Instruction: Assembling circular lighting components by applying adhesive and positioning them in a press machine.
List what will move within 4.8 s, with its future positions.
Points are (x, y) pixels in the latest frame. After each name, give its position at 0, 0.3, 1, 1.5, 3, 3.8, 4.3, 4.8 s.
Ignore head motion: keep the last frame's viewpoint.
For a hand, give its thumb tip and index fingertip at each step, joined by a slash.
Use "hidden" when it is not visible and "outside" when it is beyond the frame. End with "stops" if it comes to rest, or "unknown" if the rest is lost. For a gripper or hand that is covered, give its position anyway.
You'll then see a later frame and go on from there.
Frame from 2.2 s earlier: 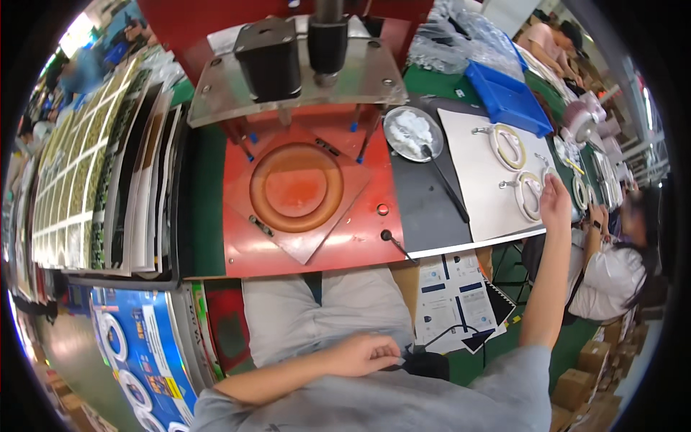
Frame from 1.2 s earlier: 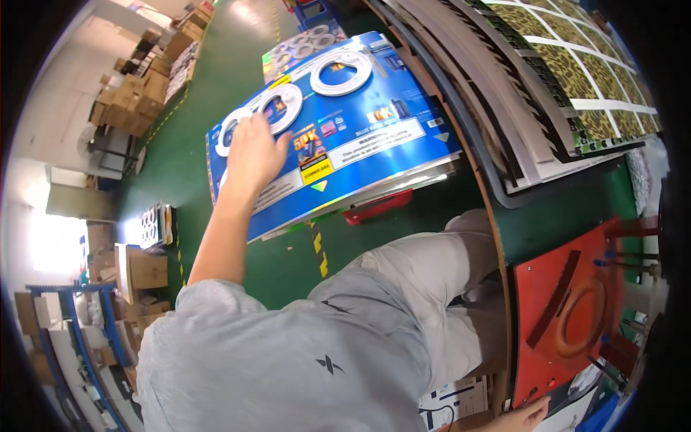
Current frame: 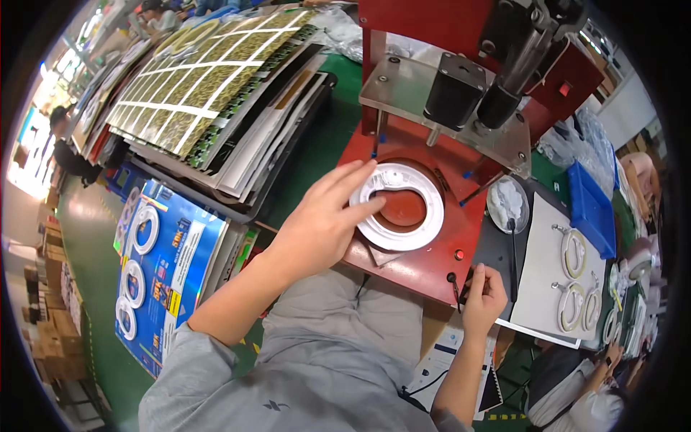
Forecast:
yellowish gear ring with grey band: (199, 32) (199, 32) (199, 32) (222, 27) (329, 303) (367, 305) (382, 309) (380, 305)
left hand: (352, 218)/(380, 202) (371, 211)/(387, 180) (190, 41)/(176, 25) (212, 41)/(198, 57) (299, 287)/(309, 260) (325, 305)/(326, 295) (346, 319)/(355, 302) (344, 323)/(352, 301)
right hand: (479, 266)/(472, 271) (480, 267)/(474, 272) (486, 265)/(478, 272) (483, 263)/(476, 269) (365, 312)/(360, 291) (390, 327)/(408, 297) (399, 311)/(413, 281) (391, 311)/(410, 282)

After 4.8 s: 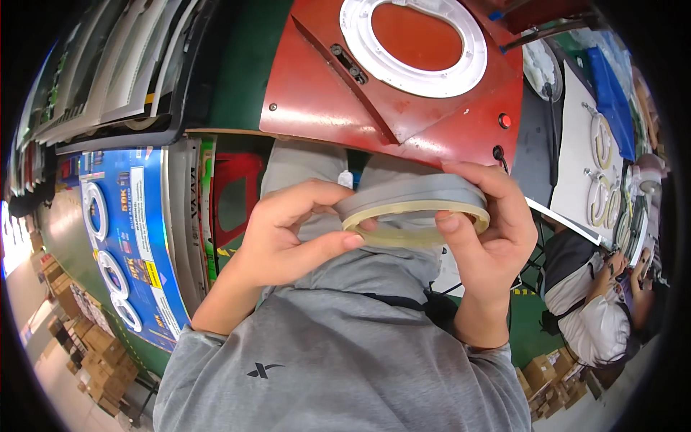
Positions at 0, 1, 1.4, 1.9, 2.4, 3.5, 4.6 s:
yellowish gear ring with grey band: (413, 210) (501, 225) (510, 282) (433, 253) (390, 234) (416, 231) (463, 221)
left hand: (359, 240)/(363, 203) (382, 233)/(366, 185) (424, 259)/(455, 203) (407, 269)/(417, 219) (390, 250)/(402, 236) (375, 209)/(388, 210) (398, 229)/(418, 183)
right hand: (429, 215)/(452, 166) (557, 264)/(545, 208) (560, 319)/(564, 279) (456, 262)/(448, 285) (414, 239)/(427, 254) (451, 240)/(465, 253) (543, 219)/(514, 247)

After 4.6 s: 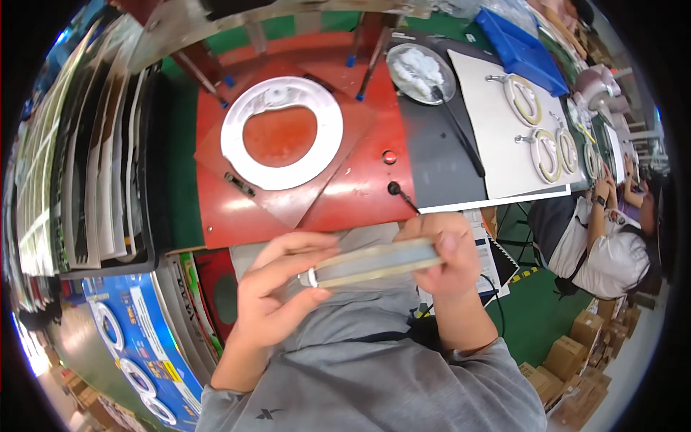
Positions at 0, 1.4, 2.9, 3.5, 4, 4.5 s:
yellowish gear ring with grey band: (375, 264) (343, 276) (325, 314) (331, 311) (289, 281) (305, 158)
black applicator brush: (460, 131) (453, 102) (417, 263) (492, 169) (461, 120) (469, 135)
left hand: (328, 289)/(329, 249) (293, 287)/(290, 263) (248, 302)/(246, 285) (273, 320)/(276, 309) (220, 282)/(214, 259) (241, 181)/(224, 159)
right hand: (448, 229)/(439, 262) (477, 124)/(474, 119) (503, 295)/(476, 253) (512, 171)/(488, 172) (477, 143)/(476, 133) (340, 203)/(346, 179)

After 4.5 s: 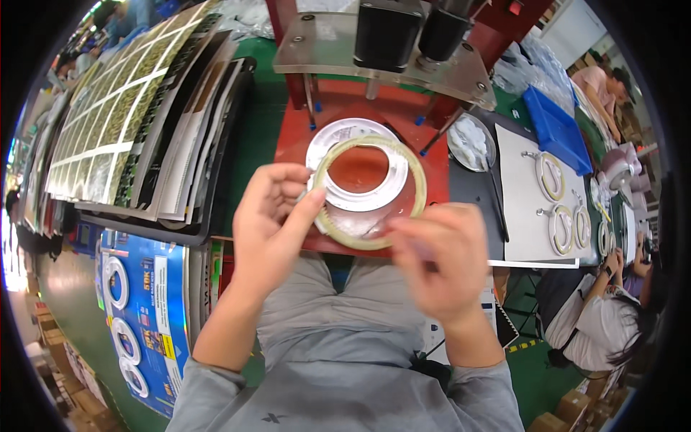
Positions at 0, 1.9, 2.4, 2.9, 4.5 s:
yellowish gear ring with grey band: (369, 192) (365, 154) (374, 147) (372, 148) (365, 147)
red-handled press lever: hidden hidden (580, 11) hidden (599, 39)
left hand: (318, 195)/(306, 172) (367, 192)/(355, 160) (377, 178)/(370, 146) (286, 189)/(277, 162) (341, 198)/(343, 192)

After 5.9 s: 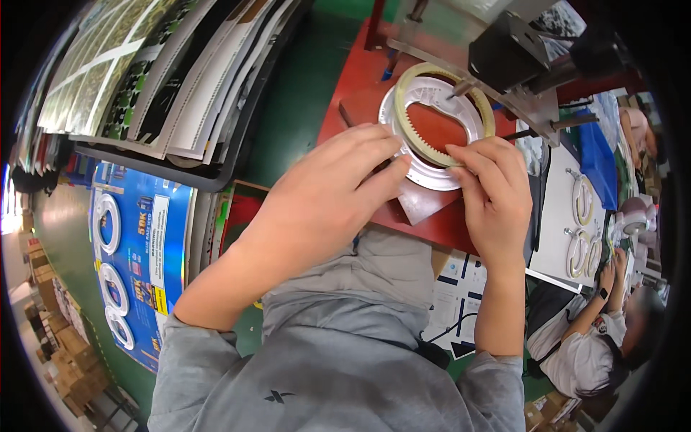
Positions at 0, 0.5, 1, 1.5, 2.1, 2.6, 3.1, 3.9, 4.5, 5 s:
white plastic ring housing: (432, 134) (432, 134) (432, 134) (432, 134) (432, 134) (426, 130) (407, 135) (587, 260) (601, 265) hidden
yellowish gear ring with grey band: (445, 113) (448, 125) (440, 131) (443, 129) (432, 132) (426, 126) (408, 128) (589, 260) (601, 262) hidden
left hand: (383, 187)/(402, 161) (379, 185)/(401, 152) (401, 137)/(392, 112) (397, 114)/(409, 103) (401, 117)/(406, 99) (398, 111)/(382, 86) (390, 127)/(381, 120) (434, 325)/(440, 314) (420, 332)/(422, 323) (390, 286)/(383, 278)
right hand: (456, 171)/(457, 152) (447, 181)/(448, 164) (435, 182)/(437, 165) (444, 182)/(445, 153) (440, 133)/(469, 96) unknown

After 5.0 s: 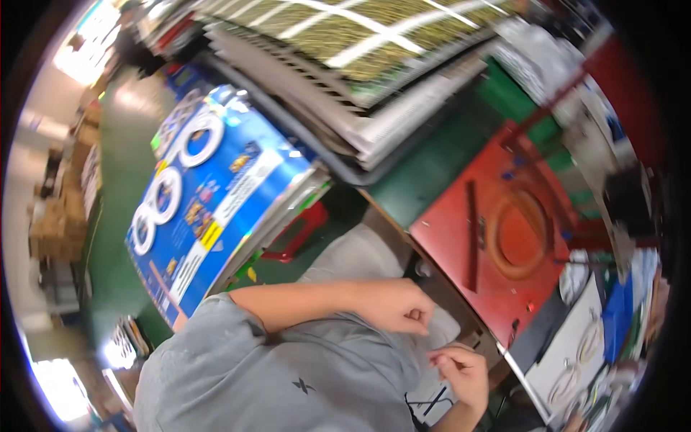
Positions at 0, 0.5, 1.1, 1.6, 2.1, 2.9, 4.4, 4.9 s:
white plastic ring housing: (201, 139) (200, 135) (490, 259) (527, 233) (530, 239) stops
yellowish gear ring with grey band: hidden hidden hidden hidden outside outside (452, 365) (468, 363)
green-gold patterned sheet with white grid: (362, 27) (362, 27) (362, 27) (362, 27) (362, 27) outside (492, 424) (492, 424)
left hand: (419, 336)/(416, 327) (205, 163)/(204, 136) (450, 273)/(481, 252) (499, 271)/(526, 262) outside outside (442, 347)/(465, 347) (450, 340)/(472, 343)
right hand: (439, 355)/(429, 356) (375, 310)/(375, 306) (370, 311)/(370, 305) (357, 318)/(356, 312) (466, 193)/(467, 173) outside/(420, 12) (405, 417)/(395, 416) (483, 395)/(497, 377)

